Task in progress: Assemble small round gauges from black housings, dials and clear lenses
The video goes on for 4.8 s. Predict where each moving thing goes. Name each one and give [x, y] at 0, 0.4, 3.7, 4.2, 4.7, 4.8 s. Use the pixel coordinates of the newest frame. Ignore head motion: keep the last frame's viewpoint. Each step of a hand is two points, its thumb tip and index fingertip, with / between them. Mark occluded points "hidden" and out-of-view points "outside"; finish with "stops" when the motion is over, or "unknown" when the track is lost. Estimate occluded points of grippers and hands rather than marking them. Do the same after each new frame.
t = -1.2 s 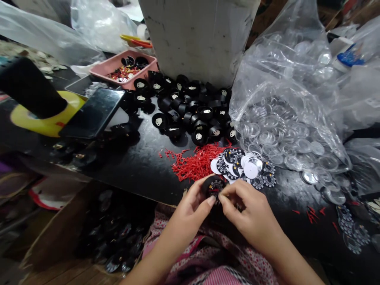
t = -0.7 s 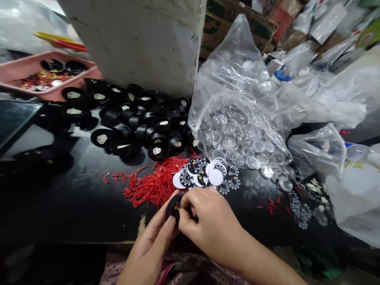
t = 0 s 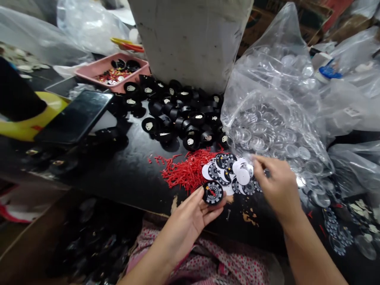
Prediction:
clear round lens: [252, 167] [216, 196] hidden hidden hidden hidden
left hand: [203, 186]/[217, 186] [214, 194]/[218, 181] [150, 91]/[145, 84] unknown
right hand: [249, 165]/[243, 160] [222, 193]/[216, 191] unknown

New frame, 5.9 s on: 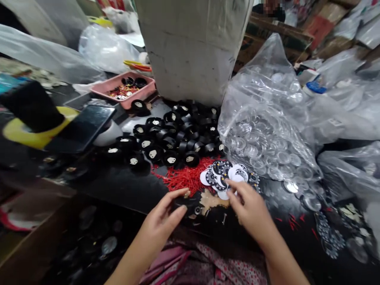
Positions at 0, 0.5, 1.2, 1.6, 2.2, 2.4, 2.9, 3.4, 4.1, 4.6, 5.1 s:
black round gauge housing: [180, 206] [202, 199] [205, 198] [194, 201] [196, 204] [190, 194] [205, 198] [202, 216] [168, 200] [184, 201] [200, 196]
black printed dial: hidden hidden hidden [219, 194] [217, 195] [216, 198] [208, 201] [204, 220] [169, 200] [185, 201] [201, 198]
white-backed dial: [226, 181] [233, 188] [220, 191] hidden hidden hidden hidden hidden hidden hidden hidden
red gauge needle: hidden hidden hidden hidden hidden hidden hidden hidden [191, 198] [200, 199] [202, 199]
left hand: [185, 203]/[189, 191] [194, 189]/[203, 189] [194, 190]/[205, 185] [187, 194]/[196, 192] [186, 194]/[199, 192] [184, 189]/[195, 184] [203, 202]/[206, 189] [203, 218]/[206, 205] [169, 199]/[174, 190] [185, 200]/[190, 192] [201, 199]/[203, 187]
right hand: [226, 193]/[221, 182] [235, 183]/[236, 184] [222, 193]/[217, 187] [222, 199]/[219, 185] [219, 191]/[218, 190] [220, 190]/[218, 186] [212, 193]/[213, 193] [212, 214]/[207, 206] [195, 197]/[197, 201] [202, 201]/[204, 203] [206, 200]/[206, 206]

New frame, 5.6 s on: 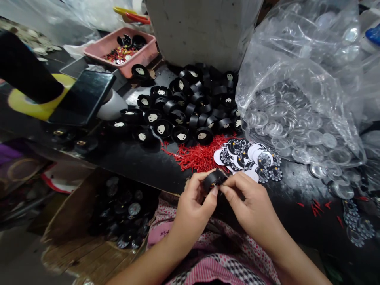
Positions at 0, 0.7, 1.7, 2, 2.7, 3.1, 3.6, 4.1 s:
black round gauge housing: [214, 180] [218, 181] [223, 177] [234, 193] hidden hidden hidden hidden
black round gauge housing: [143, 136] [143, 136] [143, 136] [143, 136] [143, 136] [149, 153] [193, 192] [215, 181]
black printed dial: [218, 183] [220, 182] [225, 177] [234, 196] hidden hidden hidden hidden
black printed dial: hidden hidden hidden hidden hidden hidden [263, 173] [232, 182]
clear round lens: hidden hidden [226, 178] [235, 197] hidden hidden hidden hidden
left hand: [216, 186]/[216, 177] [214, 179]/[218, 171] [221, 172]/[230, 168] [237, 198]/[239, 176] [134, 187]/[129, 167] [161, 159]/[151, 136] [193, 183]/[195, 175] [200, 171]/[211, 167]
right hand: [224, 186]/[224, 197] [223, 180]/[221, 187] [234, 185]/[225, 177] [242, 168]/[239, 187] [205, 188]/[201, 192] [201, 193]/[195, 181] [256, 178]/[255, 162] [234, 182]/[228, 171]

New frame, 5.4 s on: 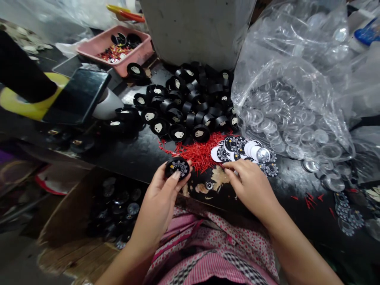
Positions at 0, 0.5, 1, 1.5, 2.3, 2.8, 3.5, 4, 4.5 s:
black round gauge housing: [178, 169] [191, 169] [202, 178] [213, 173] [214, 175] [214, 176] [222, 179] [223, 184] [167, 206]
black printed dial: [179, 169] [192, 168] [203, 177] [215, 175] [216, 176] [216, 177] [222, 178] [225, 187] hidden
clear round lens: hidden hidden hidden hidden hidden hidden [280, 142] [225, 187] hidden
red gauge needle: [219, 165] [221, 174] [217, 174] [216, 177] [217, 179] [217, 176] [222, 178] hidden hidden
left hand: [185, 172]/[185, 162] [192, 168]/[192, 160] [202, 178]/[206, 169] [216, 177]/[216, 165] [215, 182]/[216, 167] [214, 178]/[216, 168] [214, 176]/[220, 169] [226, 187]/[227, 170] [173, 206]/[174, 189]
right hand: [226, 173]/[221, 170] [228, 176]/[226, 179] [220, 177]/[220, 180] [222, 178]/[221, 185] [222, 182]/[222, 187] [223, 179]/[222, 184] [277, 139]/[275, 136] [229, 170]/[224, 174] [222, 173]/[218, 177]

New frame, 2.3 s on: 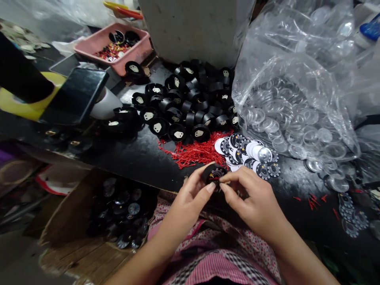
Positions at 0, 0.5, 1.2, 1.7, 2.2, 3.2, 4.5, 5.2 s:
black round gauge housing: [215, 176] [215, 177] [222, 179] [224, 184] [167, 207] hidden hidden hidden
black round gauge housing: [178, 135] [178, 135] [178, 135] [178, 135] [178, 135] [199, 184] [222, 175] [216, 195]
black printed dial: [217, 177] [216, 178] [223, 179] [225, 187] hidden hidden hidden hidden
black printed dial: hidden hidden hidden hidden hidden [267, 157] [226, 177] [218, 198]
clear round lens: hidden hidden [282, 141] [226, 188] hidden hidden hidden hidden
left hand: [215, 183]/[217, 167] [215, 179]/[217, 168] [214, 176]/[221, 169] [227, 188]/[227, 170] [172, 207]/[174, 189] [190, 172]/[200, 167] [221, 177]/[223, 163] [217, 198]/[220, 183]
right hand: [222, 183]/[222, 188] [224, 179]/[222, 185] [279, 138]/[277, 134] [230, 171]/[225, 174] [222, 173]/[219, 177] [264, 158]/[268, 147] [228, 169]/[233, 174] [230, 193]/[223, 186]

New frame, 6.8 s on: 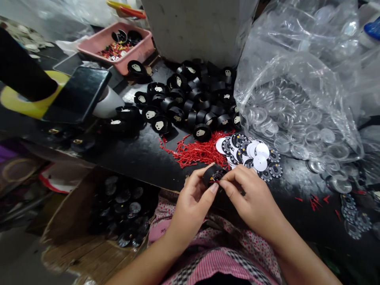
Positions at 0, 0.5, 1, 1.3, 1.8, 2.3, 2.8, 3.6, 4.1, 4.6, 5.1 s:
black round gauge housing: [213, 177] [212, 184] [217, 178] [219, 175] [220, 178] [220, 183] [200, 196] hidden hidden hidden hidden
black round gauge housing: [202, 133] [202, 133] [202, 133] [202, 133] [202, 133] [202, 133] [202, 133] [193, 129] [212, 170] [219, 166] [218, 167]
black printed dial: hidden hidden hidden hidden hidden hidden hidden [261, 161] [231, 174] [258, 157] [231, 176]
clear round lens: hidden hidden hidden hidden [271, 129] [220, 184] [202, 201] hidden hidden hidden hidden
left hand: [217, 182]/[216, 169] [212, 190]/[214, 172] [216, 179]/[217, 166] [217, 180]/[216, 163] [213, 179]/[218, 165] [223, 180]/[224, 165] [200, 203]/[203, 185] [190, 132]/[187, 123] [202, 163]/[213, 156] [211, 160]/[222, 156] [211, 164]/[220, 158]
right hand: [223, 181]/[224, 190] [222, 186]/[223, 197] [224, 178]/[221, 184] [229, 172]/[228, 177] [272, 135]/[269, 132] [228, 176]/[218, 168] [218, 176]/[217, 183] [262, 166]/[264, 154] [227, 180]/[222, 172] [261, 163]/[251, 153] [238, 171]/[236, 170]

